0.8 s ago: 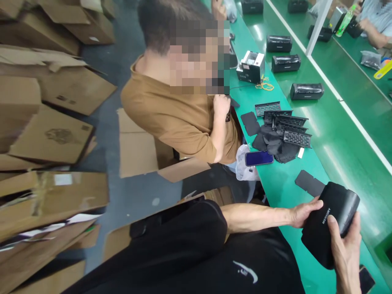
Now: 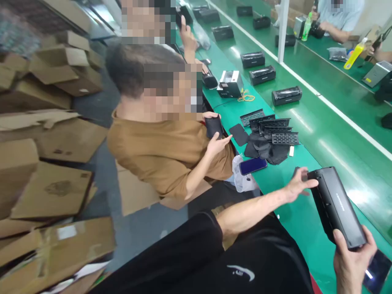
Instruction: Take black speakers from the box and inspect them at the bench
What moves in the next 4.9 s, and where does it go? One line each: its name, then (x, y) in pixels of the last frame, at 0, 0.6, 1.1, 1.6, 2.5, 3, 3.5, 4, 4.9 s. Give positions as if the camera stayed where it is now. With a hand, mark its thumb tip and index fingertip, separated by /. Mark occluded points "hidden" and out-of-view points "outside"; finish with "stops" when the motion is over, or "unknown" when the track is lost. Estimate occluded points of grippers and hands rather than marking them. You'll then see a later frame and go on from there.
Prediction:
black speaker: (336, 207) (331, 230) (332, 236) (356, 242) (335, 242) (330, 243) (329, 245) (328, 243) (338, 235)
black perforated grille panel: hidden (321, 227) (320, 229) (318, 234) (313, 242) (310, 249) hidden hidden (321, 232)
left hand: (320, 184)/(311, 167) (318, 193)/(311, 193) (314, 203)/(305, 199) (321, 208)/(323, 187) (309, 220)/(309, 203) (304, 226)/(303, 207) (298, 232)/(301, 206) (302, 224)/(299, 207) (312, 212)/(307, 203)
right hand: (334, 224)/(364, 224) (344, 229)/(336, 224) (350, 233)/(340, 230) (327, 246)/(345, 221) (333, 253)/(335, 243) (327, 258)/(330, 245) (324, 270)/(333, 250) (329, 256)/(331, 245) (338, 247)/(337, 240)

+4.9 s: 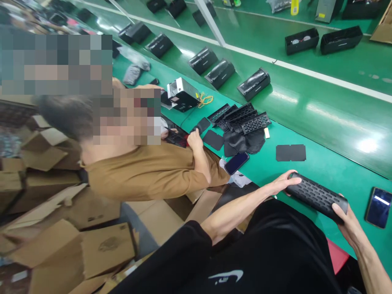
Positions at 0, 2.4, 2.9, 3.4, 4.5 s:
black speaker: (317, 196) hidden hidden (272, 92) (272, 92)
black speaker: hidden (261, 217) (255, 233) (239, 245) (342, 178)
left hand: (301, 182)/(299, 173) (266, 207)/(258, 209) (259, 235)/(249, 238) (241, 276)/(222, 271) (280, 166)/(283, 164)

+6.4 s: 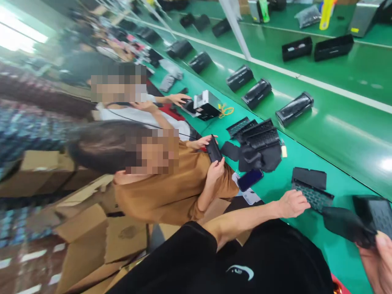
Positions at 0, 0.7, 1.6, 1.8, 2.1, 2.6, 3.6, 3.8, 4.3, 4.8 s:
black perforated grille panel: (314, 198) (325, 219) (321, 219) (320, 223) (330, 231) (336, 240) (339, 237) stops
black fabric piece: (346, 224) (324, 224) (319, 218) (319, 221) (328, 227) (332, 233) (335, 232) (335, 232) (337, 233) (338, 230)
left hand: (304, 207)/(307, 208) (317, 215)/(316, 215) (303, 206)/(301, 198) (306, 203)/(302, 202) (313, 206)/(310, 201) (315, 210)/(315, 203) (318, 216)/(320, 202) (318, 217)/(320, 202) (318, 220)/(321, 201) (317, 216)/(322, 199)
right hand: (375, 239)/(367, 235) (342, 226)/(336, 231) (336, 216)/(339, 214) (337, 216)/(340, 218) (345, 231)/(346, 223) (354, 240)/(352, 231) (359, 237)/(355, 229) stops

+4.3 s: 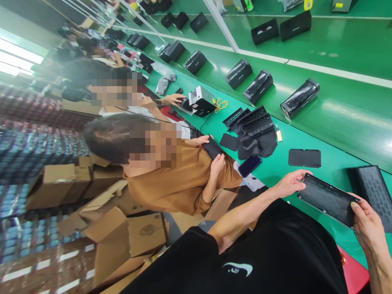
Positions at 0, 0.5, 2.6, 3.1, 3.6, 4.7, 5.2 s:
black speaker: (373, 194) (373, 194) hidden (348, 171) (347, 164) (336, 206) (347, 205)
black perforated grille panel: (328, 200) (328, 197) hidden hidden hidden (335, 208) hidden

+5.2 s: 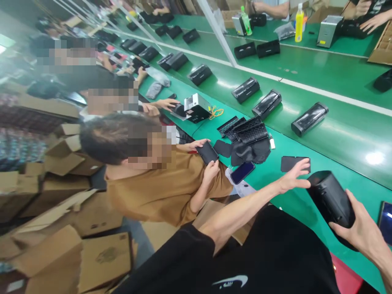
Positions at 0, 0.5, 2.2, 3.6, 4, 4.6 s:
black speaker: (333, 206) (317, 217) (317, 210) (310, 134) stops
black perforated grille panel: (253, 134) (253, 134) (253, 134) (253, 134) (254, 133) (286, 151)
left hand: (313, 189)/(313, 168) (300, 212)/(302, 188) (301, 197)/(302, 183) (266, 153)/(268, 155) (258, 127)/(255, 122) (287, 153)/(287, 149)
right hand: (326, 217)/(341, 189) (331, 238)/(341, 217) unknown

